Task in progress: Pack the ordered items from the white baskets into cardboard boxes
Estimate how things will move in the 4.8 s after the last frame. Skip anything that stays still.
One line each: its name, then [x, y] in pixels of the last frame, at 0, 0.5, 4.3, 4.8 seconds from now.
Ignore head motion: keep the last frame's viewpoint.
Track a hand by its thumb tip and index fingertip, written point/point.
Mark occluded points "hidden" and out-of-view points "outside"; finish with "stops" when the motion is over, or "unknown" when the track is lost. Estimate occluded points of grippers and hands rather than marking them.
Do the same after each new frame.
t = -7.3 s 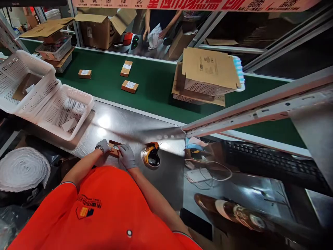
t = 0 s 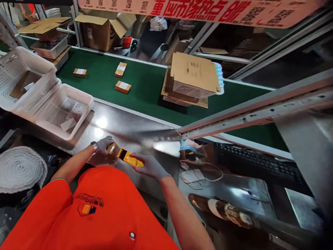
small brown cardboard box: [112, 150] [103, 148] [137, 153] [137, 153]
yellow tape dispenser: [131, 159] [112, 151] [157, 149] [157, 149]
white shipping label: [68, 124] [68, 124] [138, 147] [126, 139]
left hand: [109, 155]/[115, 147] [103, 155]/[109, 141] [128, 153]/[126, 143] [129, 148]/[126, 148]
right hand: [132, 166]/[128, 156] [115, 158]/[113, 150] [134, 145]/[132, 143] [131, 151]/[126, 153]

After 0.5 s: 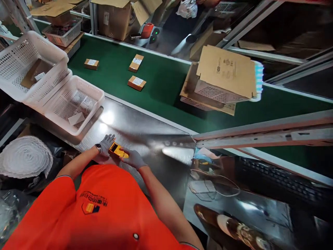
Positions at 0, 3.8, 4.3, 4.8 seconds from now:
small brown cardboard box: [113, 151] [165, 176] stops
yellow tape dispenser: [119, 151] [172, 158] stops
white shipping label: [76, 119] [149, 153] [137, 141] [143, 149]
left hand: [108, 153]/[116, 139] [136, 156]/[135, 145] [137, 151]/[135, 150] [135, 142]/[132, 143]
right hand: [121, 158]/[119, 149] [145, 149]/[141, 146] [141, 155]/[134, 155] [143, 154]/[141, 155]

